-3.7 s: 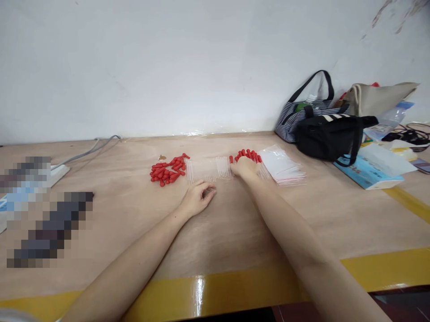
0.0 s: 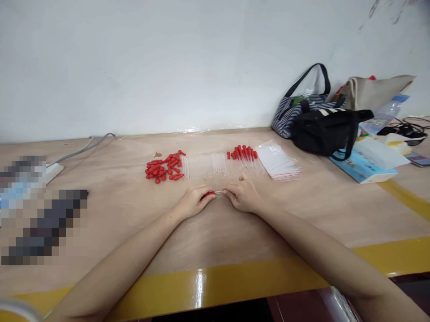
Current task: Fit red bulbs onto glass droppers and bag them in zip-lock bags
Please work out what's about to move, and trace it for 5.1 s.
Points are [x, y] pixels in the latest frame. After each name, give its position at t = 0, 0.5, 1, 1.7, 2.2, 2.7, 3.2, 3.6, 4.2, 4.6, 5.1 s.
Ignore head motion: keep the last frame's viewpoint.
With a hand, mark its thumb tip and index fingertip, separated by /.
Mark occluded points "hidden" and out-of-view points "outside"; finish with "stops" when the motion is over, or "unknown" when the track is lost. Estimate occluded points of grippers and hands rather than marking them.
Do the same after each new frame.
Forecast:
red rubber bulb: [209, 194] [211, 195] [224, 161] [230, 154] hidden hidden hidden hidden hidden hidden hidden
glass dropper tube: [220, 192] [218, 193] [233, 170] hidden hidden hidden hidden hidden hidden hidden hidden
red rubber bulb: hidden hidden hidden hidden hidden [179, 171] [206, 182] [208, 184] [212, 195] [212, 195] [216, 187]
glass dropper tube: hidden hidden hidden hidden hidden hidden [225, 176] [219, 184] [222, 193] [221, 195] [227, 188]
left hand: [215, 195]/[215, 197] [213, 196]/[215, 196] [199, 179]/[200, 171] [182, 176]/[179, 175] [179, 172]/[177, 172] [181, 173]/[180, 172] [209, 184]/[211, 183] [212, 187]/[213, 186] [216, 196]/[217, 197] [216, 197]/[216, 198] [211, 190]/[211, 176]
right hand: [225, 191]/[225, 195] [220, 192]/[223, 197] [236, 174]/[232, 173] [232, 157]/[236, 159] [229, 163]/[230, 163] [225, 157]/[227, 160] [233, 181]/[226, 176] [228, 189]/[222, 187] [230, 191]/[224, 192] [226, 194]/[224, 198] [230, 187]/[229, 188]

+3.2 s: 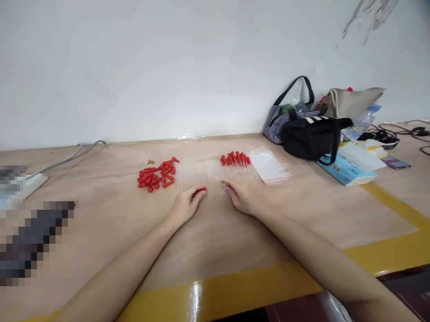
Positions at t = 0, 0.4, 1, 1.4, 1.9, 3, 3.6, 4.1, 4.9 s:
red rubber bulb: [201, 190] [202, 192] [206, 202] [206, 203] [210, 194] [224, 161] hidden hidden hidden
glass dropper tube: [219, 182] [214, 191] [216, 200] [216, 202] [222, 194] hidden hidden hidden hidden
glass dropper tube: hidden hidden hidden hidden hidden hidden hidden [219, 176] [213, 192]
left hand: [204, 192]/[206, 190] [207, 194]/[208, 193] [210, 204]/[212, 204] [211, 204]/[211, 205] [206, 198]/[206, 183] [207, 200]/[208, 199] [170, 182]/[168, 183] [201, 187]/[200, 183] [205, 193]/[207, 192]
right hand: [227, 188]/[220, 183] [223, 195]/[217, 193] [225, 198]/[219, 199] [220, 200]/[219, 205] [225, 194]/[224, 195] [223, 168]/[226, 171] [221, 170]/[224, 175] [224, 181]/[217, 175] [219, 196]/[215, 194]

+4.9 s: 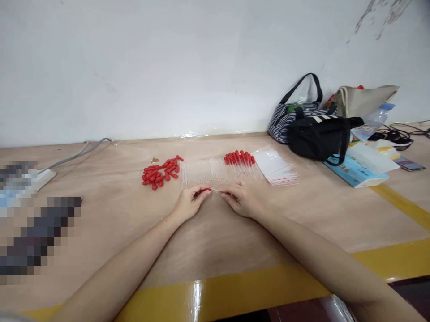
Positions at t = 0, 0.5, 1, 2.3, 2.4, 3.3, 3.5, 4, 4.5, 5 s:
red rubber bulb: [206, 190] [209, 200] [208, 199] [227, 160] hidden hidden hidden hidden hidden hidden
glass dropper tube: [217, 191] [219, 198] [218, 199] hidden hidden hidden hidden hidden hidden hidden
red rubber bulb: hidden hidden hidden hidden hidden [173, 168] [190, 174] [205, 188] [203, 190] [206, 197]
glass dropper tube: hidden hidden hidden hidden hidden [233, 175] [231, 178] [217, 188] [215, 190] [217, 196]
left hand: [209, 192]/[211, 191] [213, 202]/[215, 202] [214, 201]/[214, 202] [209, 198]/[210, 196] [210, 198]/[211, 197] [178, 171]/[177, 168] [192, 175]/[192, 173] [207, 190]/[210, 188] [208, 191]/[208, 190] [211, 200]/[212, 199]
right hand: [224, 195]/[219, 193] [226, 197]/[224, 199] [221, 198]/[222, 202] [227, 165]/[231, 167] [225, 168]/[228, 170] [237, 175]/[238, 175] [235, 180]/[232, 176] [225, 192]/[220, 190] [223, 194]/[217, 193] [223, 194]/[221, 197]

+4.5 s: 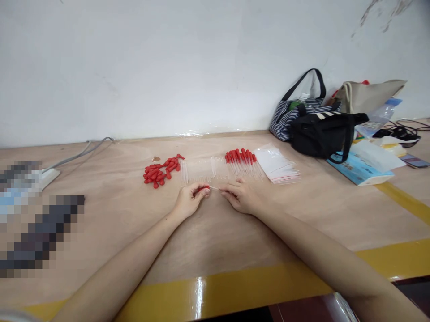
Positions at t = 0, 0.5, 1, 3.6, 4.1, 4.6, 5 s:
red rubber bulb: hidden hidden hidden hidden [154, 165] [185, 177] [202, 186]
glass dropper tube: hidden hidden hidden [232, 177] [233, 175] [226, 176] [216, 185]
left hand: [209, 190]/[209, 188] [212, 198]/[213, 197] [210, 198]/[213, 194] unknown
right hand: [224, 193]/[218, 191] [223, 193]/[222, 196] [219, 196]/[220, 197] [235, 178]/[237, 180] [236, 178]/[237, 179] [233, 181]/[226, 177] [223, 189]/[219, 188]

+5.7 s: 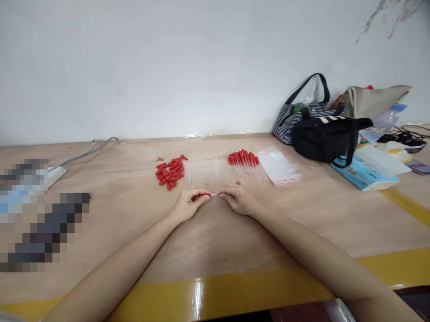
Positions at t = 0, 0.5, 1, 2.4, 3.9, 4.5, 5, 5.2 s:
red rubber bulb: [206, 194] [206, 200] [212, 180] hidden hidden hidden hidden hidden
glass dropper tube: [216, 194] [216, 200] [223, 185] hidden hidden hidden hidden hidden
red rubber bulb: hidden hidden hidden hidden [187, 173] [204, 189] [207, 197] [207, 199]
glass dropper tube: hidden hidden hidden hidden [224, 180] [216, 189] [217, 196] [217, 198]
left hand: [210, 196]/[211, 196] [211, 201]/[212, 201] [207, 199]/[206, 183] [170, 173]/[165, 172] [184, 176]/[186, 172] [209, 192]/[210, 188] [210, 200]/[213, 200] [211, 202]/[213, 202]
right hand: [222, 195]/[216, 195] [219, 198]/[217, 202] [227, 184]/[225, 187] [229, 168]/[231, 170] [232, 185]/[227, 183] [223, 194]/[221, 195] [224, 195]/[222, 198] [222, 197]/[223, 201]

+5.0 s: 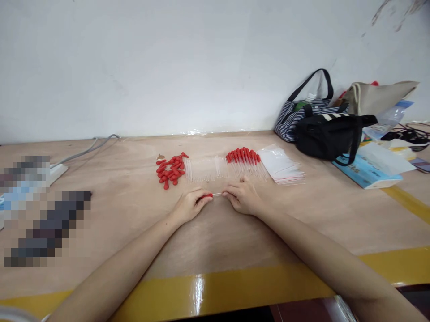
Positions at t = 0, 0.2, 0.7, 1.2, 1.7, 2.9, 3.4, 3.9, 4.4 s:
red rubber bulb: [208, 195] [207, 197] [208, 189] [229, 158] hidden hidden hidden hidden hidden
red rubber bulb: hidden hidden hidden hidden hidden [203, 177] [207, 184] [208, 191] [208, 196]
glass dropper tube: hidden hidden hidden hidden hidden [231, 174] [220, 182] [219, 191] [219, 196]
left hand: [211, 197]/[214, 197] [212, 199]/[214, 200] [207, 193]/[206, 181] [183, 179]/[179, 175] [180, 176]/[176, 172] [201, 181]/[203, 175] [213, 190]/[204, 189] [211, 193]/[213, 191] [214, 199]/[215, 198]
right hand: [225, 193]/[223, 195] [223, 195]/[223, 199] [223, 188]/[225, 192] [234, 159]/[237, 166] [229, 167]/[230, 169] [236, 180]/[230, 174] [228, 187]/[224, 186] [227, 191]/[221, 192] [225, 195]/[221, 197]

